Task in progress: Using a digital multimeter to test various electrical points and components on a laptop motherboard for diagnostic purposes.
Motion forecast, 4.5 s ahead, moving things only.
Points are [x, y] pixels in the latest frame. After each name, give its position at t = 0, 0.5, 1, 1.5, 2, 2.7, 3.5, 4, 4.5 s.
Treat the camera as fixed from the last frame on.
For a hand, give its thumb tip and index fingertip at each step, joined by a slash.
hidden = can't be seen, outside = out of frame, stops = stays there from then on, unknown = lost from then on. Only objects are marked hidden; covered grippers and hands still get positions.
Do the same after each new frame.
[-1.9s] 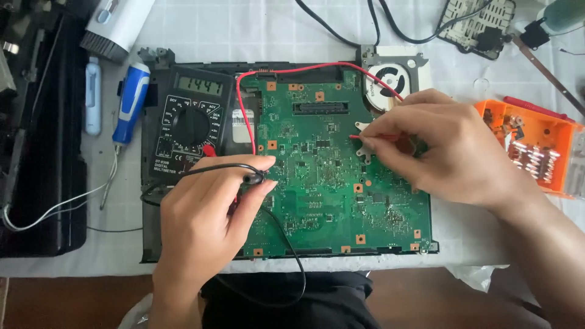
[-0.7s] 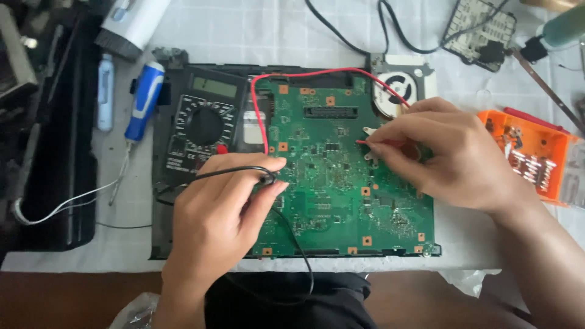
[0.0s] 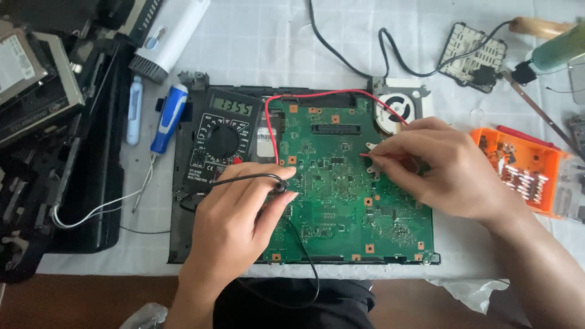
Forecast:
red multimeter probe with lead: [395, 157] [395, 159] [397, 156] [396, 157] [404, 140] [372, 122] [343, 149] stops
left hand: [290, 191]/[287, 184] [291, 193]/[276, 195] [292, 191]/[275, 196] [292, 191]/[287, 183] [293, 191]/[284, 188] [294, 192]/[288, 178] [291, 193]/[281, 180] stops
right hand: [376, 162]/[377, 161] [376, 163]/[376, 161] [375, 160]/[372, 155] [376, 161]/[375, 156] [389, 147]/[381, 139] [351, 119]/[348, 120] [334, 146]/[330, 144] stops

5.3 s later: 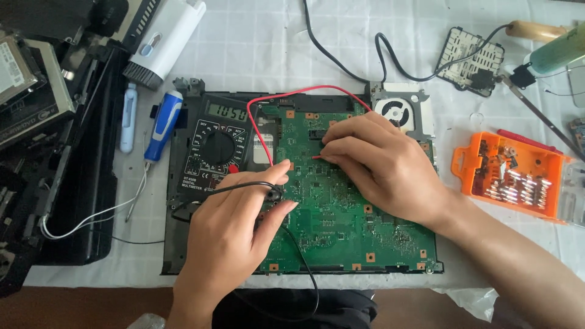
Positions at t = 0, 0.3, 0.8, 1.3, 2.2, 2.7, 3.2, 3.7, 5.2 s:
red multimeter probe with lead: [337, 157] [337, 157] [337, 157] [337, 156] [339, 158] [339, 170] [333, 174] stops
left hand: [290, 200]/[281, 183] [291, 202]/[283, 181] [290, 201]/[280, 186] [291, 201]/[281, 183] [291, 203]/[276, 196] [292, 203]/[279, 193] [291, 203]/[282, 186] stops
right hand: [333, 154]/[327, 152] [333, 154]/[325, 154] [332, 154]/[327, 154] [331, 155]/[326, 153] [331, 156]/[326, 155] [334, 171]/[328, 169] [329, 176]/[320, 173] stops

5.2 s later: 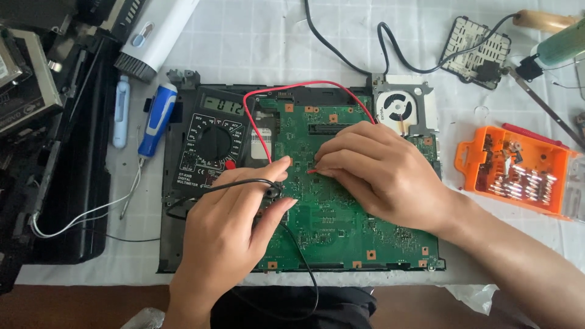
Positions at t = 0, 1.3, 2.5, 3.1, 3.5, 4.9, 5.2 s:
red multimeter probe with lead: [333, 169] [331, 170] [355, 176] [346, 177] stops
right hand: [330, 169]/[320, 168] [327, 169]/[316, 166] [353, 178]/[342, 178] [340, 174]/[333, 177] stops

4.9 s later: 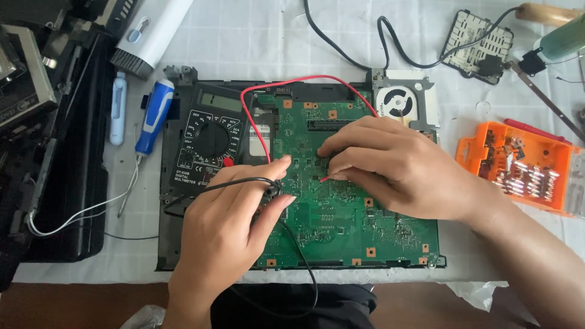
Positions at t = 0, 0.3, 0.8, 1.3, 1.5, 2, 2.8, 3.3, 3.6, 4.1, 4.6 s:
red multimeter probe with lead: [345, 174] [344, 173] [344, 174] [344, 174] [344, 173] [344, 173] [344, 174] [345, 174] [345, 173] [391, 136] [382, 163]
left hand: [289, 195]/[283, 170] [288, 195]/[282, 172] [288, 194]/[282, 171] [288, 194]/[281, 173] [279, 191]/[275, 186] [269, 194]/[271, 192] [294, 201]/[283, 161] [302, 204]/[273, 138] [300, 202]/[272, 139] [298, 199]/[284, 157] [297, 197]/[285, 158]
right hand: [339, 172]/[333, 173] [338, 171]/[333, 174] [339, 172]/[332, 174] [339, 171]/[332, 174] [338, 172]/[332, 171] [338, 173]/[333, 173] [338, 174]/[333, 174] [340, 173]/[332, 172] [339, 174]/[333, 174] [391, 134]/[380, 140] [381, 164]/[370, 166]

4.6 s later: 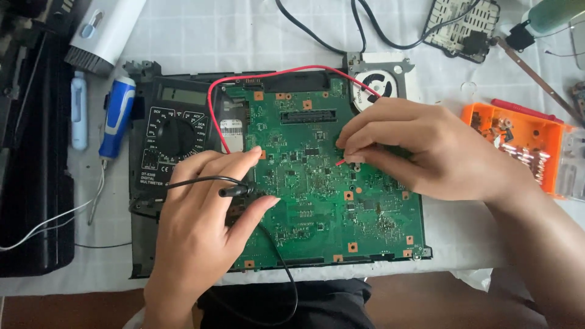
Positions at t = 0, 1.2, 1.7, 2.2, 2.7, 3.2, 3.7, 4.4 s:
red multimeter probe with lead: [358, 155] [356, 157] [355, 158] [350, 168] [353, 169] [353, 168] [351, 168] [349, 170]
right hand: [357, 156]/[346, 159] [353, 160]/[344, 160] [354, 159]/[342, 161] [348, 170]/[337, 168] [351, 172]/[344, 171] [352, 170]/[342, 171] [348, 171]/[340, 168] [347, 171]/[338, 170]

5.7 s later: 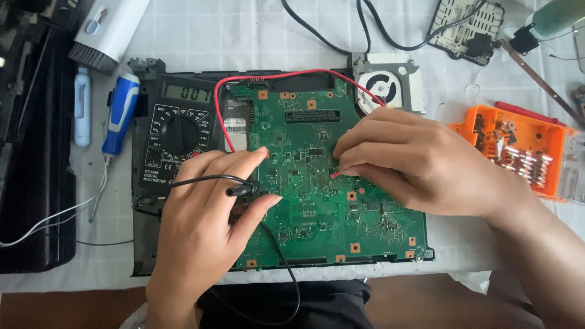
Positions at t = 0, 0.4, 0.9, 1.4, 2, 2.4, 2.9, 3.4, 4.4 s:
red multimeter probe with lead: [353, 169] [352, 169] [352, 169] [353, 169] [353, 169] [370, 144] [397, 143] [416, 164] [407, 168]
right hand: [350, 170]/[342, 169] [351, 169]/[342, 168] [350, 170]/[343, 169] [350, 171]/[341, 170] [351, 170]/[341, 169] [371, 148]/[359, 149] [402, 143]/[386, 145] [418, 169]/[411, 170] [412, 170]/[400, 174]

